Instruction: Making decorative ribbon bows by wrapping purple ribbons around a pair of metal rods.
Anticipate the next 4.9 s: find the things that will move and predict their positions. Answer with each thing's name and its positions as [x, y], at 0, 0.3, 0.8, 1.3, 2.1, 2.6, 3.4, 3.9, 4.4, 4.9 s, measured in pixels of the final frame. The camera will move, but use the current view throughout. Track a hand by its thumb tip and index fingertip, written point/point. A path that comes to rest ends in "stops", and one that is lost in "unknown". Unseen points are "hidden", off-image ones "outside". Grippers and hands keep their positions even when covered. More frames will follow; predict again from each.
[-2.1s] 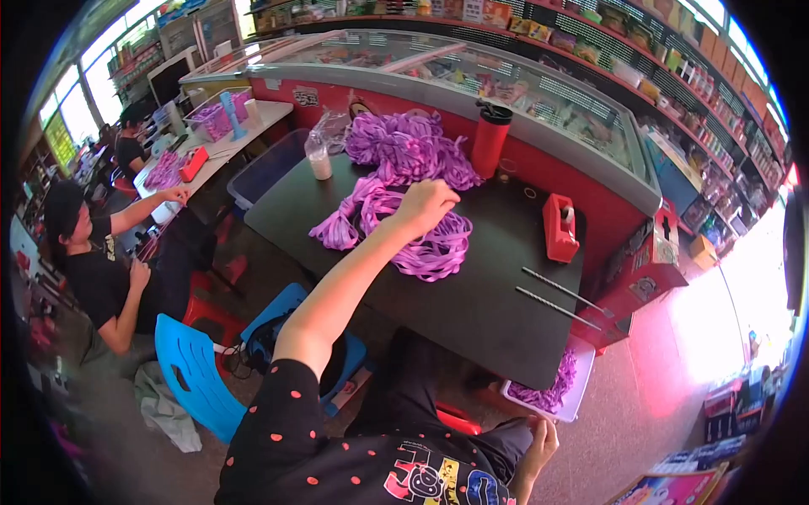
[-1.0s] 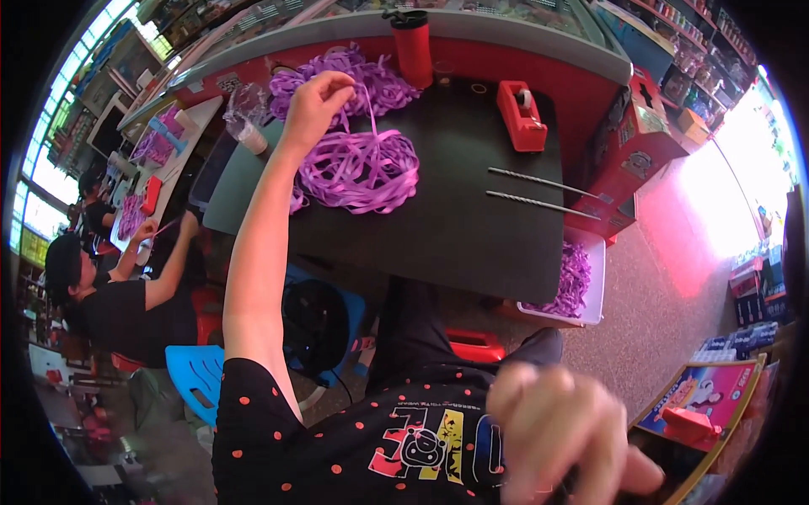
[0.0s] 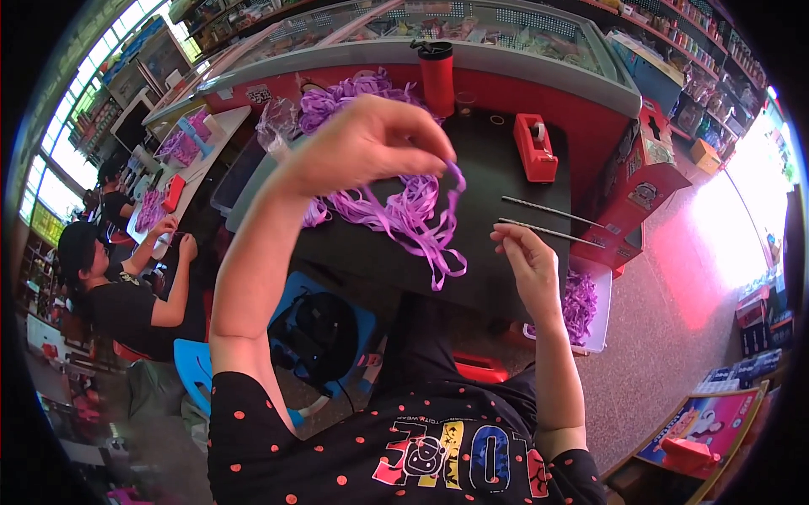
purple ribbon strand: [454, 189] [502, 271] [466, 306] [483, 396] [558, 341] [619, 295] [587, 229] [575, 231] [572, 237] [560, 260]
small bunch of purple ribbons: [423, 225] [446, 266] [420, 198] [452, 116] [469, 180] stops
left hand: [435, 169]/[450, 159] [499, 264]/[514, 257] [485, 404]/[495, 399] [471, 391]/[479, 385] [583, 313]/[586, 308] [619, 275]/[619, 273] [586, 209]/[591, 204] [579, 222]/[576, 220] stops
right hand: [507, 241]/[498, 229] [457, 221]/[456, 209] [423, 187]/[426, 193] [440, 85]/[442, 95] [592, 307]/[583, 303] [626, 296]/[624, 291] [594, 231]/[585, 229] [582, 230]/[572, 227] [569, 238]/[565, 233] [543, 301]/[544, 300]

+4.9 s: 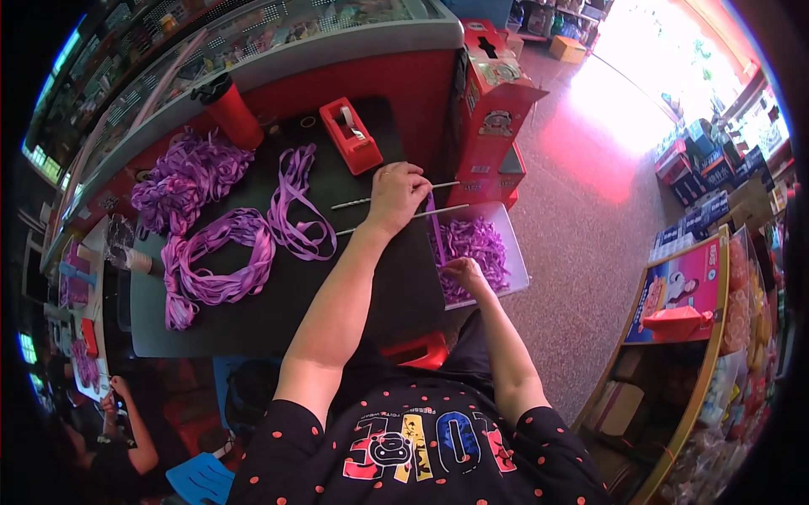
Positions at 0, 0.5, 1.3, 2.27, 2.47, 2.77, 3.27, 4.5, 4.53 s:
purple ribbon strand: [436, 227] [434, 244] [434, 244] [432, 246] [431, 247] [432, 249] [432, 252] [464, 223] [461, 215]
right hand: [442, 270]/[444, 267] [449, 300]/[444, 298] [442, 284]/[441, 288] [439, 297]/[443, 296] [438, 305]/[440, 301] [437, 314]/[439, 309] [434, 336]/[431, 324] [526, 269]/[523, 244] [521, 238]/[514, 206]

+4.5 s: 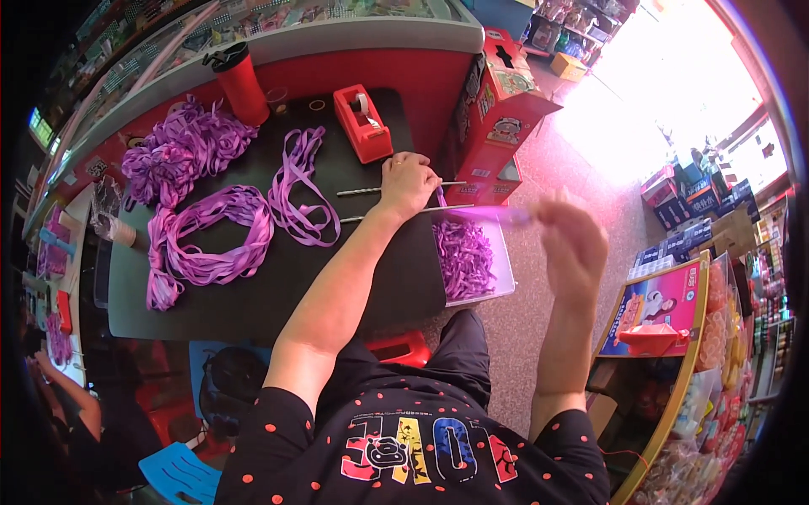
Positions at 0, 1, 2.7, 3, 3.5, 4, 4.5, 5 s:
purple ribbon strand: [470, 213] [433, 175] [438, 185] [441, 202] [454, 207] [441, 197] [438, 196] [448, 197]
left hand: [440, 181]/[435, 182] [418, 178]/[434, 176] [421, 175]/[425, 179] [413, 169]/[419, 175] [449, 215]/[455, 202] [442, 208]/[462, 206] [429, 210]/[455, 202] [430, 212]/[453, 209]
right hand: [539, 239]/[537, 207] [443, 117]/[429, 117] [459, 126]/[440, 123] [457, 186]/[442, 183] [464, 212]/[458, 209] [462, 200]/[459, 196] [469, 208]/[461, 198] [405, 108]/[404, 108]

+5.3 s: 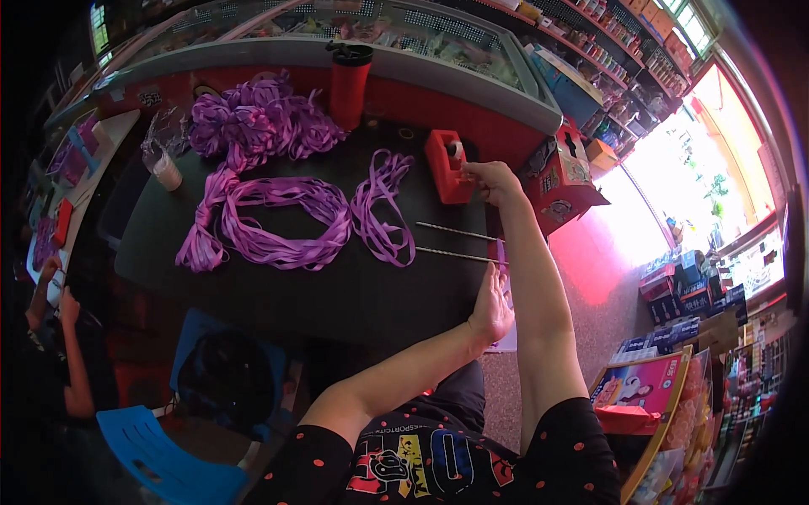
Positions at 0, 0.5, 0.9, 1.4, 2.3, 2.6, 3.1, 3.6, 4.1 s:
left hand: [488, 263]/[505, 261] [489, 262]/[500, 264] [489, 262]/[497, 264] [489, 260]/[508, 257] [519, 280]/[494, 260] stops
right hand: [464, 164]/[468, 171] [471, 161]/[472, 166] [474, 180]/[475, 187] [471, 189]/[475, 190] [519, 268]/[520, 282] [522, 272]/[521, 283] [524, 285]/[519, 285] [509, 248]/[505, 251] [501, 249]/[502, 252]

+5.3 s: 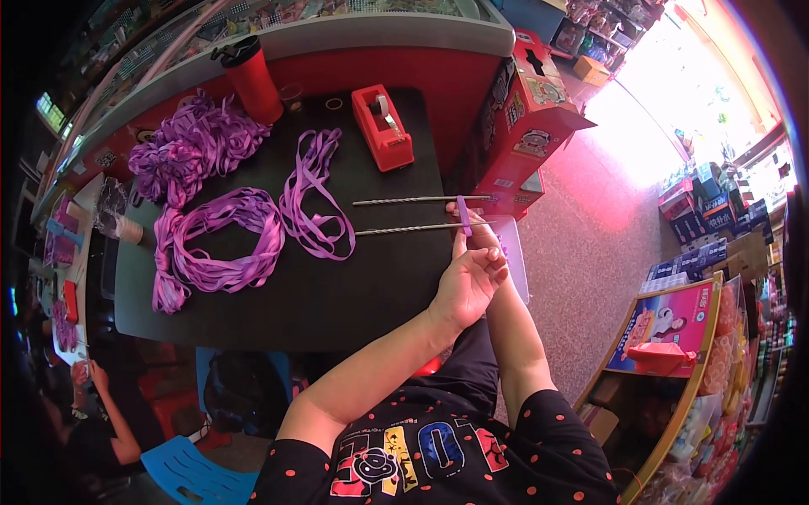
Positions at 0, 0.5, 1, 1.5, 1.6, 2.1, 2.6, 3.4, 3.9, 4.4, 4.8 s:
left hand: [485, 252]/[474, 225] [485, 254]/[471, 227] [490, 253]/[478, 224] [477, 240]/[471, 217] [475, 239]/[474, 217] [470, 238]/[476, 221] [470, 240]/[477, 221] [466, 240]/[476, 220] [467, 239]/[476, 223] [470, 241]/[479, 225] [478, 243]/[487, 238]
right hand: [467, 210]/[457, 206] [463, 212]/[454, 207] [476, 202]/[469, 210] [478, 197]/[479, 208] [479, 201]/[477, 210] [476, 208]/[468, 210] [475, 206]/[470, 209] [475, 212]/[471, 217] [468, 213]/[459, 206] [487, 222]/[478, 212] [476, 196]/[473, 180]

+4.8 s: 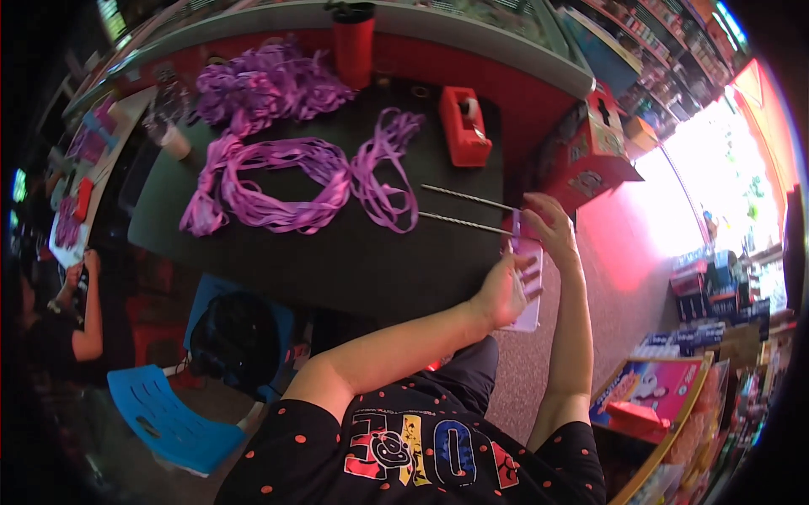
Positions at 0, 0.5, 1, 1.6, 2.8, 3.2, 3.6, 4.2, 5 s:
purple ribbon strand: hidden hidden hidden hidden [268, 61] [456, 264] [532, 308] [543, 247] [509, 215]
left hand: [521, 257]/[528, 254] [490, 275]/[512, 263] [391, 125]/[389, 123] [359, 92]/[361, 94] outside [522, 253]/[501, 266] [561, 299]/[559, 295] [560, 240]/[554, 239] [508, 212]/[506, 207]
right hand: [529, 214]/[529, 200] [527, 218]/[525, 215] [535, 294]/[531, 290] [522, 359]/[520, 353] [490, 348]/[488, 338] [549, 287]/[550, 250] [575, 300]/[557, 300] [557, 255]/[549, 252] [508, 223]/[498, 218]

